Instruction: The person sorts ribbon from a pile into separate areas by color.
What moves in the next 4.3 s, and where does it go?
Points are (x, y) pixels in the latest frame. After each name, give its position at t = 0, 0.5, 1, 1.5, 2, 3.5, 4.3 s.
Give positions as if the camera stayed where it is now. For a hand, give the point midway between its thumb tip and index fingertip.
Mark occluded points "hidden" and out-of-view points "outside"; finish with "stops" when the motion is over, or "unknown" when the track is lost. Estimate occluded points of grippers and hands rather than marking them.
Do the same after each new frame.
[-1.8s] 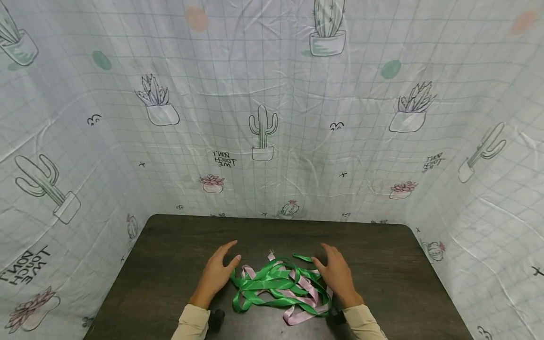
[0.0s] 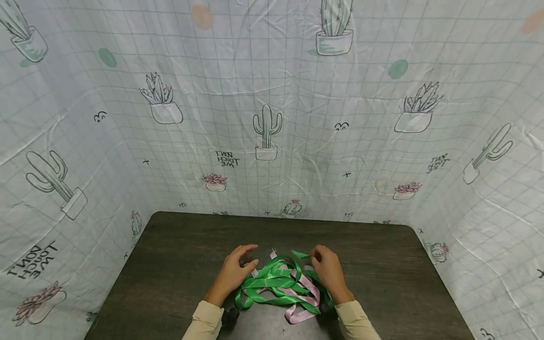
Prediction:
short green satin ribbon: (309, 272) (306, 271) (295, 266) (281, 268) (277, 262) (295, 247) (286, 242)
left hand: (268, 252) (272, 252) (276, 249) (284, 251) (281, 254) (244, 236) (218, 230)
right hand: (320, 257) (312, 250) (301, 250) (291, 254) (288, 254) (319, 248) (337, 245)

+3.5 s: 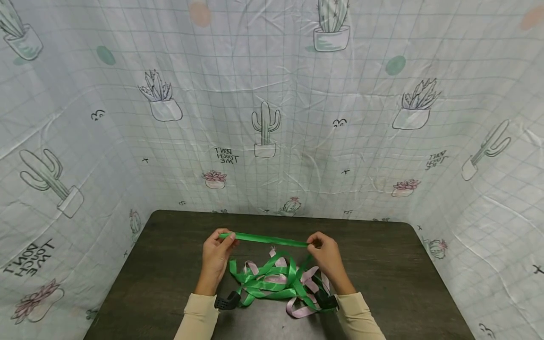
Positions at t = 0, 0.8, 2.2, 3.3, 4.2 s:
short green satin ribbon: (293, 244) (285, 239) (270, 238) (273, 236) (276, 227)
left hand: (244, 233) (218, 227) (192, 228) (185, 230) (197, 221)
right hand: (317, 244) (335, 242) (360, 243) (380, 235) (375, 228)

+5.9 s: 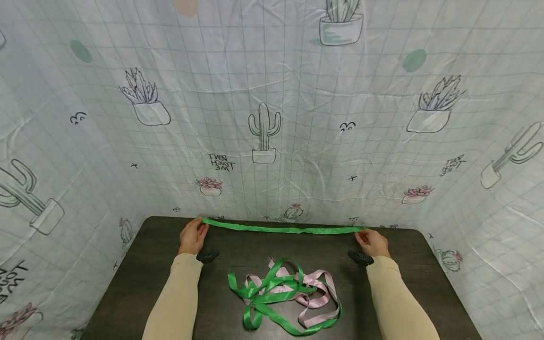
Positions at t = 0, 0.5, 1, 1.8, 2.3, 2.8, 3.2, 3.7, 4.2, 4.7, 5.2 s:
long green satin ribbon: (265, 285) (265, 285) (265, 285) (265, 285) (265, 285) (265, 285) (265, 285) (265, 285) (272, 275) (278, 264) (284, 258)
left hand: (211, 216) (207, 216) (189, 220) (222, 247) (238, 267) (242, 272) (243, 271) (247, 273) (262, 266) (278, 260) (285, 260)
right hand: (371, 227) (381, 231) (388, 241) (373, 257) (355, 270) (339, 270) (320, 267) (307, 265) (309, 265) (308, 261) (306, 257)

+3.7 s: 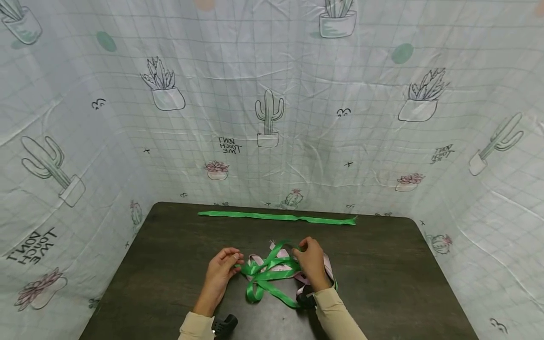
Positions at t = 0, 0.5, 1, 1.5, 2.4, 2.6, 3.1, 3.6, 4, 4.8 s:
long green satin ribbon: (268, 262) (273, 252) (279, 242) (284, 236) (282, 239) stops
left hand: (250, 251) (264, 245) (279, 241) (285, 241) (272, 235) (268, 234) (257, 233) (242, 232) (232, 235) (213, 238)
right hand: (306, 247) (307, 247) (307, 242) (305, 239) (313, 237) (315, 238) (322, 239) (333, 239) (344, 239) (361, 240)

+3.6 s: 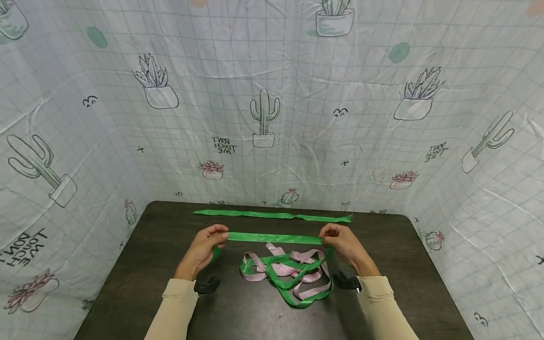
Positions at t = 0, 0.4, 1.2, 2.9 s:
left hand: (238, 232) (229, 234) (209, 238) (150, 232)
right hand: (329, 238) (340, 237) (357, 238) (394, 241)

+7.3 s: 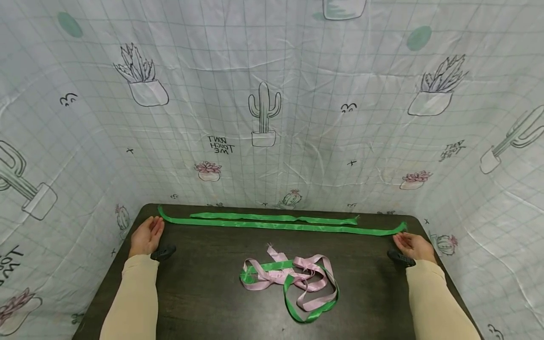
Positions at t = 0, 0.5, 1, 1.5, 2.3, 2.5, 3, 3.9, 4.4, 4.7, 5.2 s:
left hand: (165, 215) (163, 218) (174, 211) (173, 215) (167, 231) (178, 234) (209, 247) (240, 265) (251, 269) (255, 269) (257, 270)

